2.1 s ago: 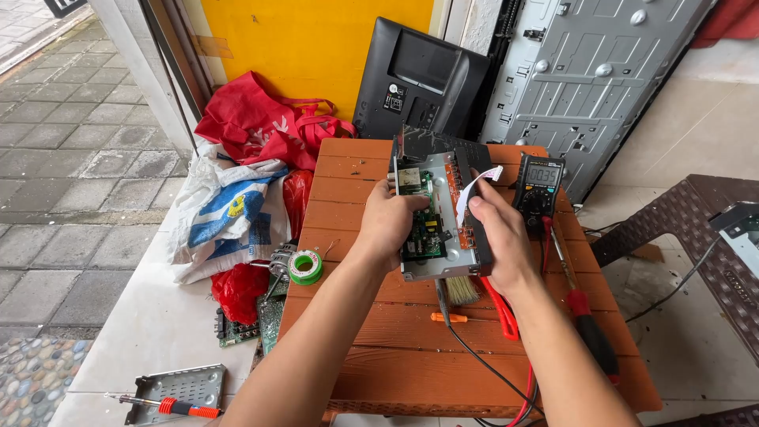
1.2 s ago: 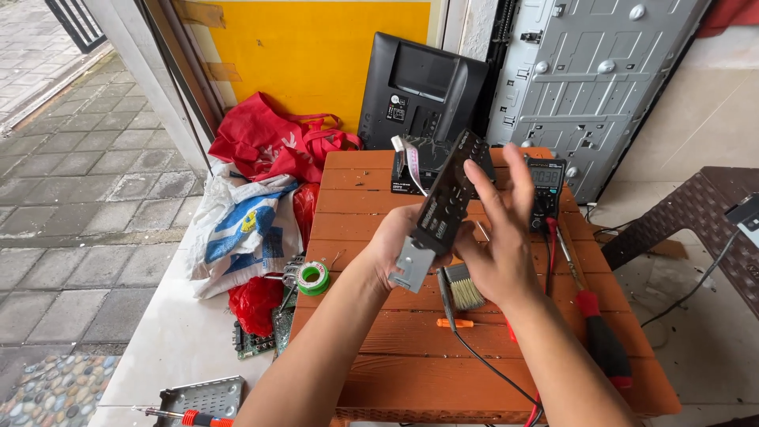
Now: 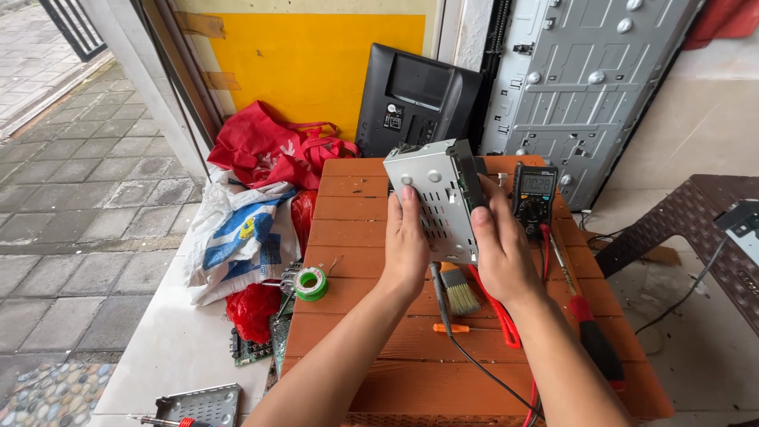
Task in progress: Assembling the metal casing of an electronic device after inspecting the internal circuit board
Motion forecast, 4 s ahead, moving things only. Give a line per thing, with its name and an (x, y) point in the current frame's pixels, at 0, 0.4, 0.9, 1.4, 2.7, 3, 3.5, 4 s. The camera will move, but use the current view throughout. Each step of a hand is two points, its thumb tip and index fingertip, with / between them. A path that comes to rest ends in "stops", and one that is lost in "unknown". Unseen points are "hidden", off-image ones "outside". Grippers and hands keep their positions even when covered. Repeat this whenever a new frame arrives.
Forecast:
open metal set-top box with circuit board and black front panel: (439, 199) (435, 206) (433, 208) (437, 210) (436, 213) (437, 213) (431, 208) (393, 208)
left hand: (406, 187)/(416, 184) (398, 191)/(416, 203) (402, 188)/(416, 204) (413, 190)/(418, 209) (417, 189)/(417, 213) (418, 191)/(417, 213) (438, 192)/(395, 188) (345, 170)/(402, 182)
right hand: (478, 207)/(466, 179) (469, 205)/(475, 157) (460, 208)/(473, 163) (477, 204)/(479, 164) (471, 203)/(474, 168) (471, 201)/(472, 166) (460, 215)/(459, 174) (458, 239)/(448, 187)

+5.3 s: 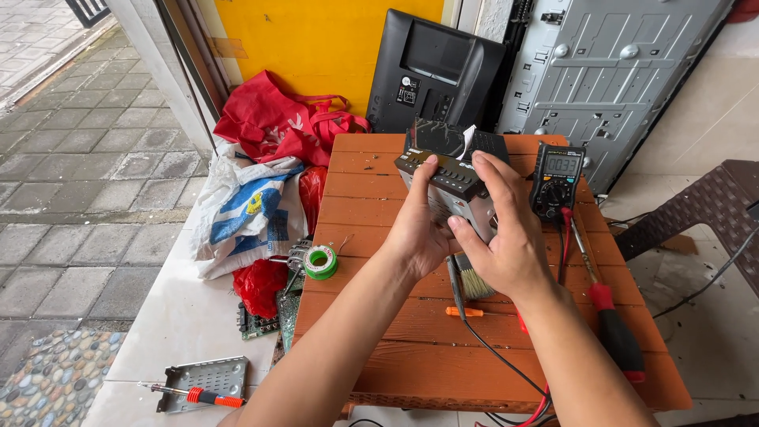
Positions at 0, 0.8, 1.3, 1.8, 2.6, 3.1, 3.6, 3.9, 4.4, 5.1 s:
open metal set-top box with circuit board and black front panel: (448, 190) (408, 161) (442, 160) (424, 167) (492, 174) (473, 205) (473, 204) (471, 202) (474, 219) (474, 225)
left hand: (436, 149)/(447, 179) (403, 145)/(389, 145) (357, 141)/(418, 131) (335, 152)/(400, 139) (472, 212)/(485, 164) (408, 168)/(447, 206) (437, 169)/(462, 172) (414, 157)/(443, 156) (408, 171)/(457, 169) (425, 166)/(460, 174)
right hand: (451, 212)/(474, 160) (484, 209)/(517, 141) (446, 237)/(505, 171) (426, 239)/(473, 197) (480, 215)/(525, 182) (473, 218)/(500, 170) (473, 217)/(486, 187) (465, 209)/(480, 184) (463, 212)/(492, 192) (473, 213)/(494, 195)

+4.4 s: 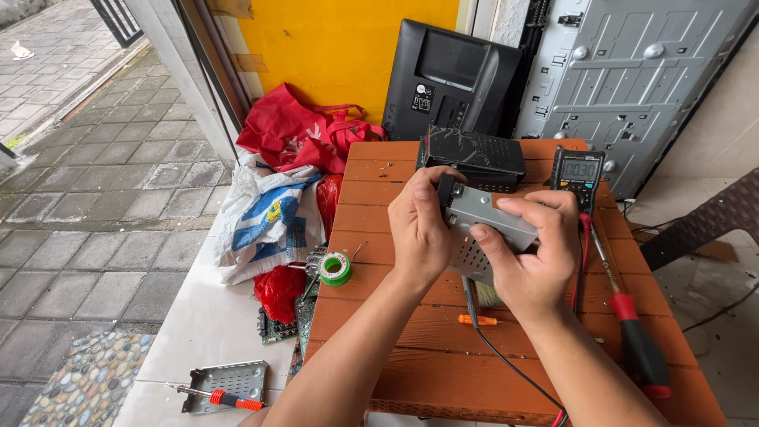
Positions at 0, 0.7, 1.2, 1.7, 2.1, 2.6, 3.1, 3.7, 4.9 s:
open metal set-top box with circuit board and black front panel: (482, 228) (482, 234) (482, 234) (478, 241) (473, 246) (476, 245) (481, 243) (481, 244) (490, 244)
left hand: (415, 181)/(464, 178) (433, 176)/(467, 183) (432, 174)/(466, 185) (439, 164)/(463, 194) (449, 168)/(463, 203) (443, 172)/(471, 188) (411, 158)/(452, 189) (439, 166)/(473, 184) (479, 183)/(492, 170)
right hand: (470, 220)/(500, 200) (480, 222)/(501, 204) (479, 220)/(498, 204) (482, 216)/(499, 202) (480, 221)/(492, 201) (477, 213)/(498, 200) (485, 215)/(501, 203) (482, 216)/(500, 204) (512, 194)/(526, 187)

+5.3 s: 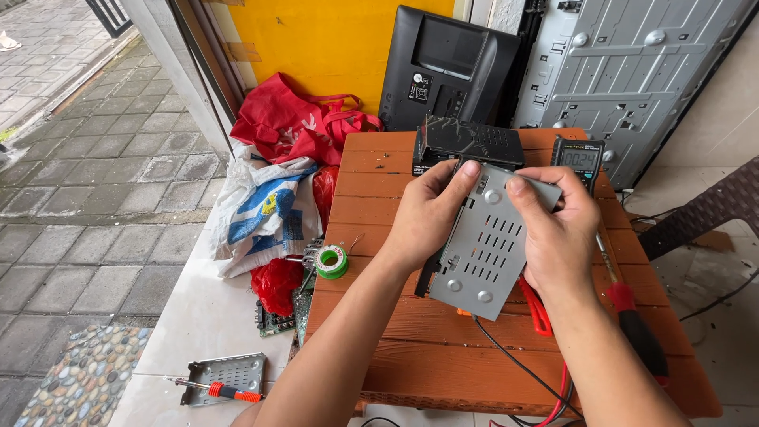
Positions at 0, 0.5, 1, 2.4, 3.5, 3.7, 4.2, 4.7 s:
open metal set-top box with circuit board and black front panel: (486, 240) (485, 241) (484, 239) (484, 234) (491, 230) (497, 224) (492, 217) (488, 226)
left hand: (477, 169)/(482, 168) (479, 171)/(482, 172) (472, 165)/(479, 178) (477, 171)/(476, 176) (464, 169)/(491, 158) (459, 173)/(491, 142) (455, 181)/(487, 175) (460, 182)/(478, 199)
right hand: (509, 179)/(520, 175) (508, 180)/(518, 176) (507, 180)/(519, 176) (516, 178)/(525, 174) (521, 191)/(534, 185) (510, 204)/(537, 190) (482, 223)/(511, 203) (477, 236)/(502, 217)

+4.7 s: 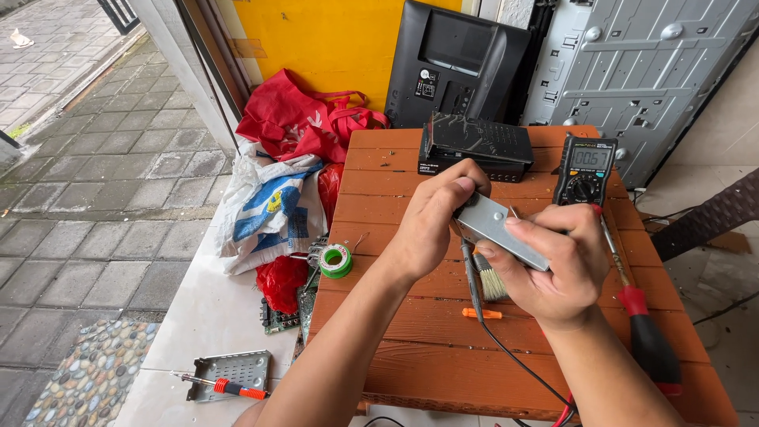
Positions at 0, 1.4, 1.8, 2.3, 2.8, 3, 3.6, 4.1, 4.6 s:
open metal set-top box with circuit board and black front panel: (496, 228) (471, 224) (494, 203) (508, 219) (504, 217) (510, 217) (500, 214) (496, 210) (492, 211)
left hand: (467, 183)/(485, 200) (442, 144)/(464, 178) (457, 201)/(459, 134) (447, 172)/(486, 176) (456, 190)/(477, 168) (476, 201)/(482, 174) (457, 163)/(477, 143) (471, 171)/(475, 170) (467, 168)/(458, 201)
right hand: (484, 238)/(510, 219) (458, 246)/(472, 237) (581, 189)/(653, 127) (549, 220)/(568, 163) (537, 227)/(560, 178) (558, 215)/(565, 170) (538, 193)/(568, 130) (538, 178)/(567, 137) (526, 174)/(551, 141)

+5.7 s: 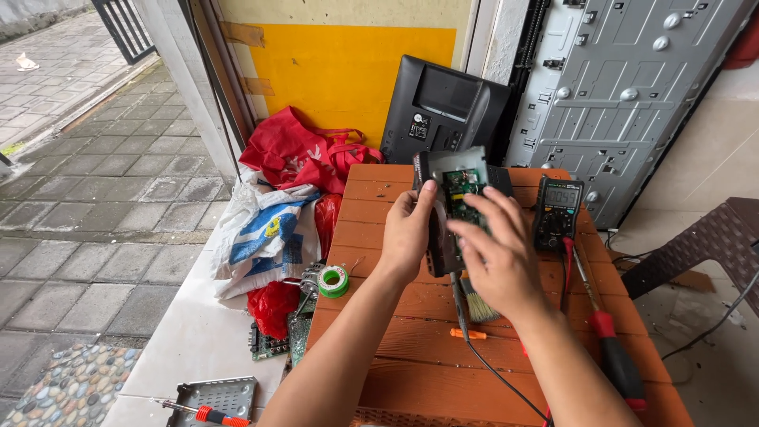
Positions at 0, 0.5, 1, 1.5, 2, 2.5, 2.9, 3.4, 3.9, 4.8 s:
open metal set-top box with circuit board and black front panel: (453, 208) (456, 208) (450, 216) (445, 213) (435, 210) stops
left hand: (427, 186)/(433, 205) (432, 184)/(437, 196) (439, 189)/(436, 198) (432, 188)/(427, 194) (426, 189)/(420, 194) stops
right hand: (465, 235)/(449, 224) (444, 245)/(450, 228) (459, 241)/(456, 224) (456, 248)/(457, 230) (451, 241)/(454, 234) (442, 251)/(438, 239) (459, 244)/(459, 241) (453, 248)/(453, 245) (452, 254)/(450, 249) (446, 252)/(451, 250)

